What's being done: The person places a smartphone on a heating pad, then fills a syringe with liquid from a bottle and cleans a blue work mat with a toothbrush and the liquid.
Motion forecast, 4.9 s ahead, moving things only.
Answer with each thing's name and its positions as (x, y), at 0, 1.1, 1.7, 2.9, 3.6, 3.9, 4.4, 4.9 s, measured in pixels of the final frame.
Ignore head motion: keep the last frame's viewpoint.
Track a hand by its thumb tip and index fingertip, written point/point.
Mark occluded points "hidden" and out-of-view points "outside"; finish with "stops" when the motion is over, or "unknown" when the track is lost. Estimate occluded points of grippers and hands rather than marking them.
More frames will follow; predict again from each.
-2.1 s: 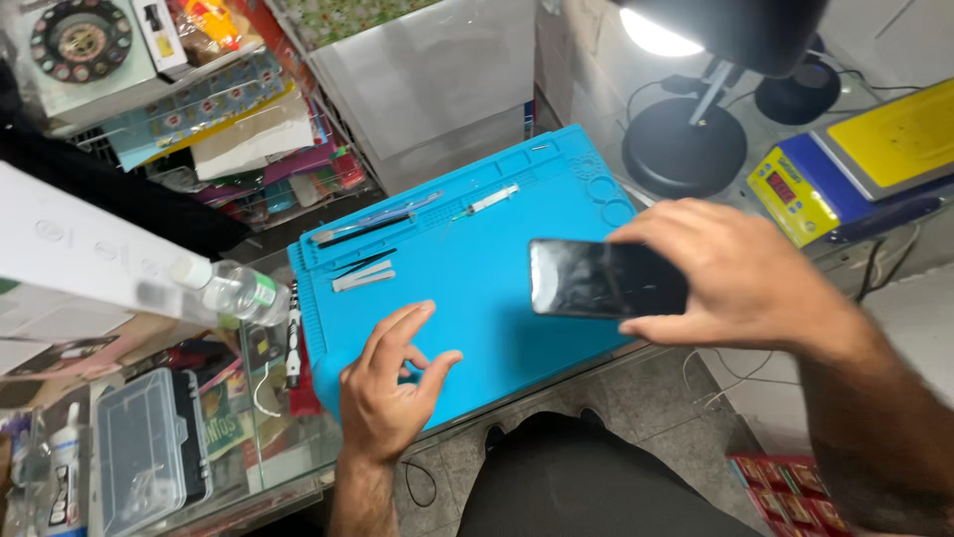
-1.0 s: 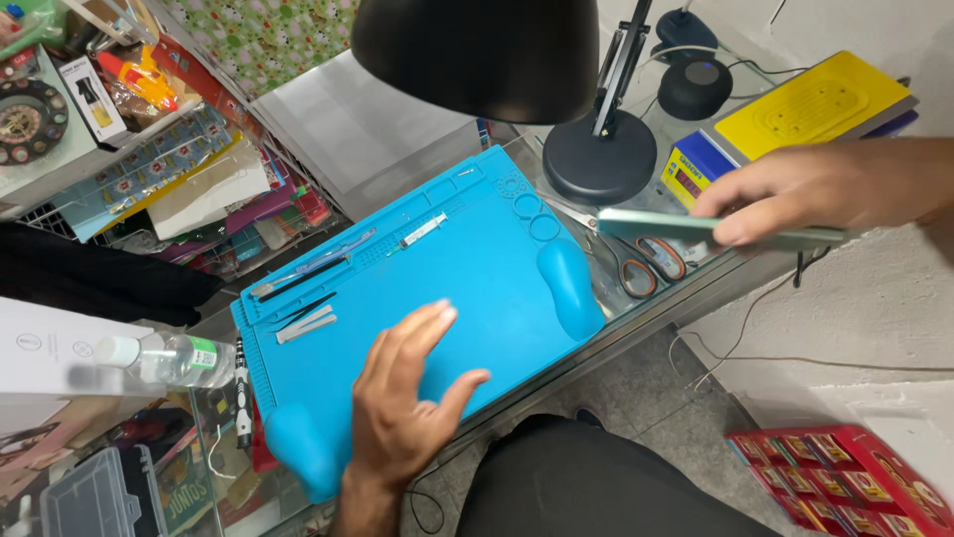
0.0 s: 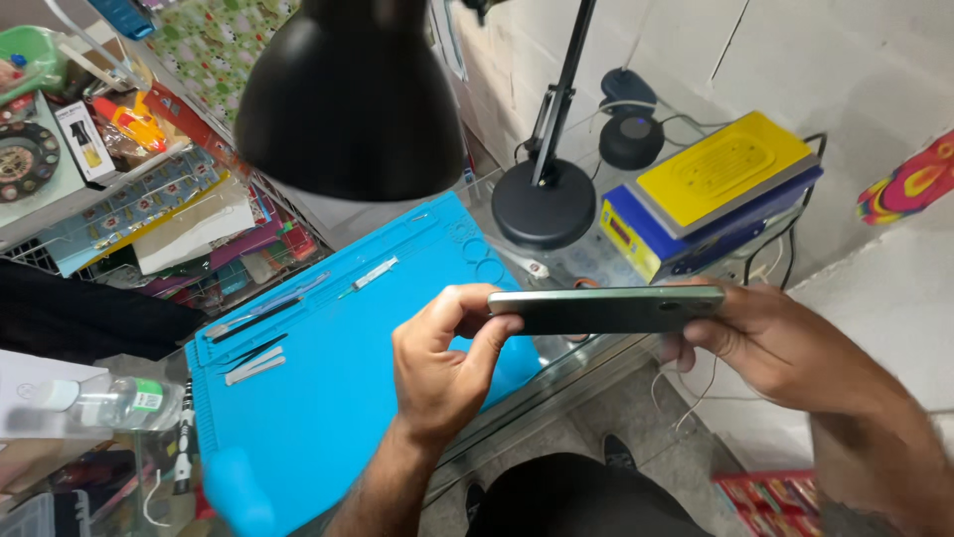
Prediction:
light green smartphone: (607, 309) (764, 138) (818, 105) (811, 96) (823, 112) (812, 117) (803, 127) (796, 125)
left hand: (516, 315)/(509, 303) (681, 160)/(662, 164) (706, 190)/(697, 192) (654, 199)/(655, 175) (643, 181)/(651, 183) (634, 181)/(647, 185) (633, 188)/(646, 191) (634, 189)/(641, 189)
right hand: (685, 324)/(671, 351) (834, 133)/(842, 115) (878, 167)/(744, 87) (795, 129)/(821, 93) (800, 122)/(819, 116) (801, 140)/(814, 113) (796, 162)/(816, 121) (791, 160)/(807, 119)

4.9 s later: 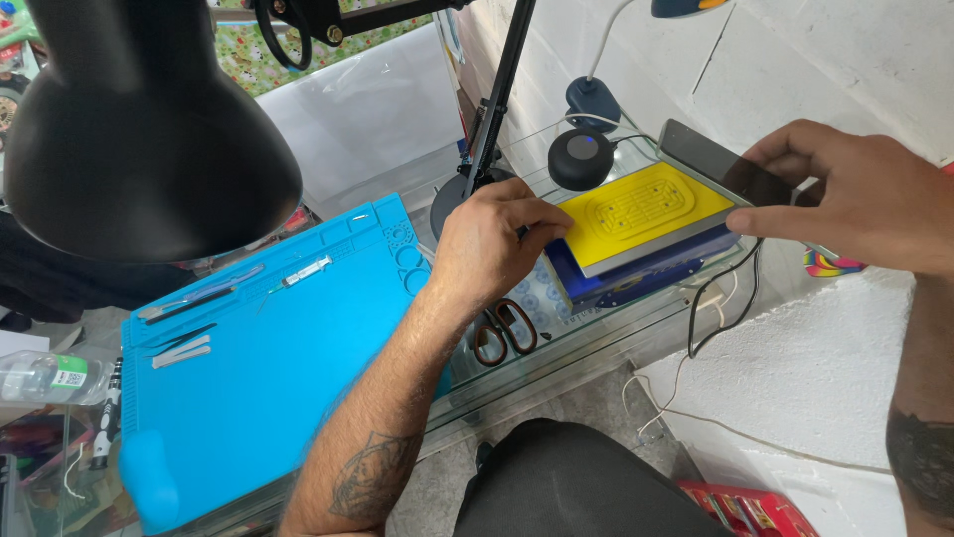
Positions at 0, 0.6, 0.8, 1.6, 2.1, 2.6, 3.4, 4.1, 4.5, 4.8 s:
light green smartphone: (738, 176) (739, 176) (738, 176) (741, 171) (730, 176) (741, 170) (620, 186) (620, 183) (611, 174) (624, 179)
yellow silicone heater mat: (641, 210) (642, 209) (642, 209) (636, 209) (635, 211) (638, 206) (590, 239) stops
left hand: (559, 222)/(568, 223) (560, 226)/(567, 221) (559, 226)/(568, 222) (538, 210)/(547, 199) (556, 221)/(564, 217) (552, 215)/(560, 203) (559, 227)/(547, 148) (544, 180)/(517, 165) (547, 212)/(526, 152) (564, 237)/(548, 155)
right hand: (723, 214)/(755, 169) (728, 215)/(741, 175) (728, 215)/(738, 176) (738, 213)/(745, 167) (726, 217)/(734, 173) (737, 217)/(748, 164) (631, 235)/(621, 153) (622, 168)/(603, 207) (622, 206)/(614, 151) (636, 219)/(622, 146)

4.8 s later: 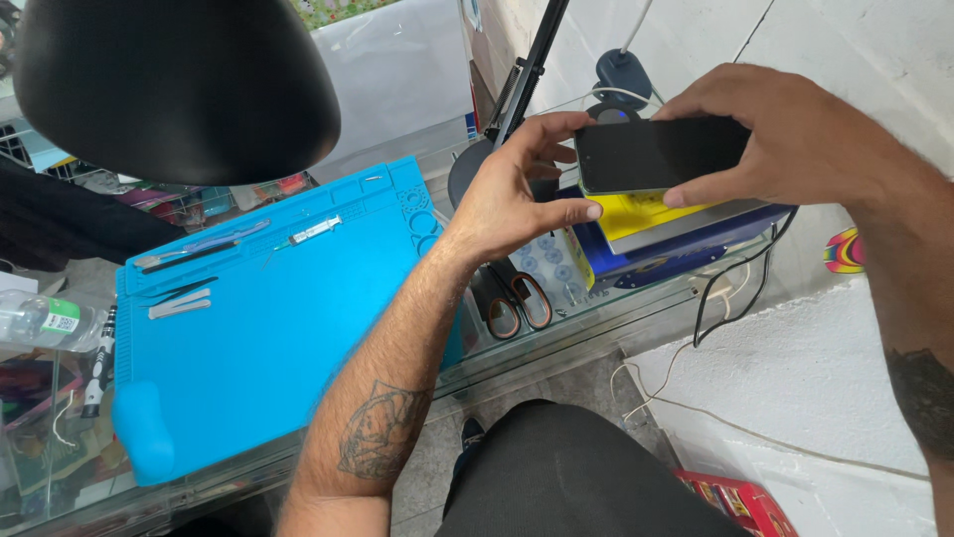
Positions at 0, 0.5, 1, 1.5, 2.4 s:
left hand: (597, 211)/(587, 124) (604, 216)/(597, 133) (609, 213)/(598, 139) (608, 215)/(599, 137) (612, 226)/(586, 125)
right hand: (670, 199)/(661, 121) (673, 209)/(655, 131) (679, 214)/(654, 138) (751, 109)/(725, 117) (725, 170)/(704, 125)

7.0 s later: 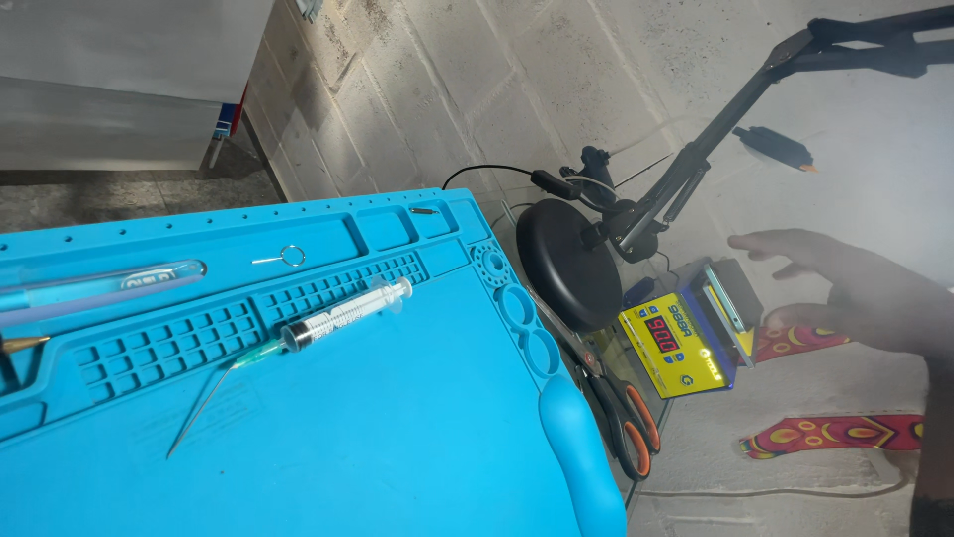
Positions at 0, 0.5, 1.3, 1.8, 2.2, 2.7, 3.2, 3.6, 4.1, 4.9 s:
light green smartphone: (724, 298) (724, 298) (724, 298) (717, 287) (734, 287) (727, 288) (725, 285) (729, 282) (725, 283) (745, 287)
right hand: (767, 321)/(738, 243) (742, 276)/(730, 269) (775, 291)/(776, 277) (738, 303)/(733, 289) (772, 299)/(753, 275) (740, 311)/(729, 254) (739, 307)/(723, 249) (742, 304)/(720, 244) (731, 309)/(707, 249) (772, 254)/(730, 248)

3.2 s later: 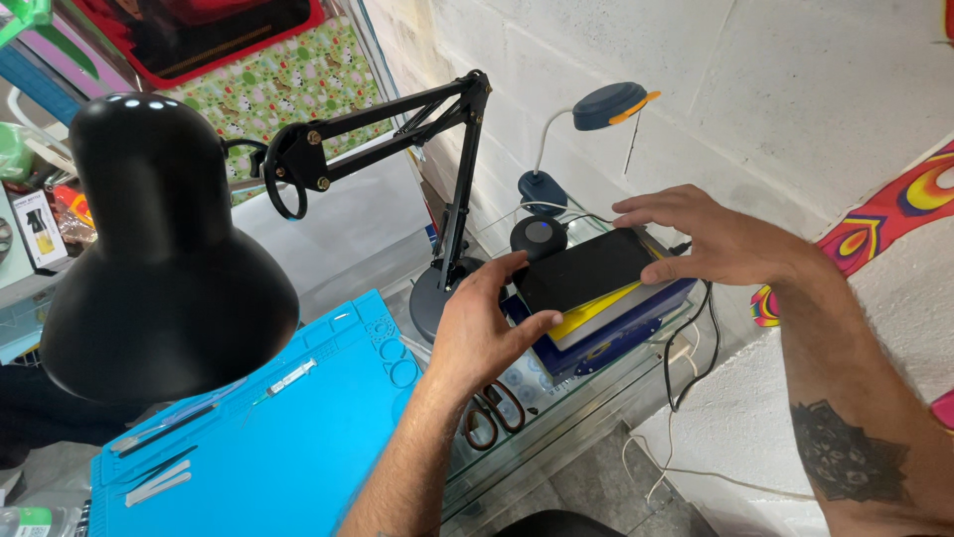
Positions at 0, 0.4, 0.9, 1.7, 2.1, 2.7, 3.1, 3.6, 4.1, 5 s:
left hand: (558, 316)/(523, 257) (559, 318)/(521, 255) (561, 321)/(523, 255) (560, 322)/(524, 255) (550, 333)/(514, 254) (517, 260)/(534, 252) stops
right hand: (645, 278)/(615, 226) (642, 275)/(607, 224) (647, 281)/(604, 231) (619, 224)/(593, 232) (624, 287)/(588, 231) (610, 292)/(578, 240) stops

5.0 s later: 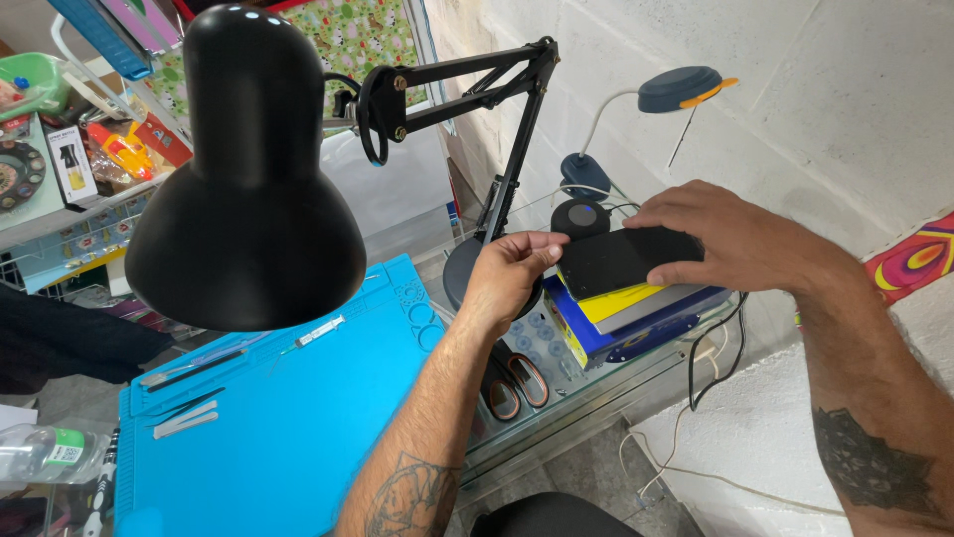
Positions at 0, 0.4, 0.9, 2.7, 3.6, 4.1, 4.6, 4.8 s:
left hand: (559, 251)/(567, 240) (565, 254)/(566, 247) (542, 287)/(546, 285) outside (368, 520)/(372, 512) stops
right hand: (652, 280)/(626, 225) (654, 282)/(627, 228) (661, 268)/(633, 222) (594, 397)/(613, 398) (580, 351)/(618, 346) stops

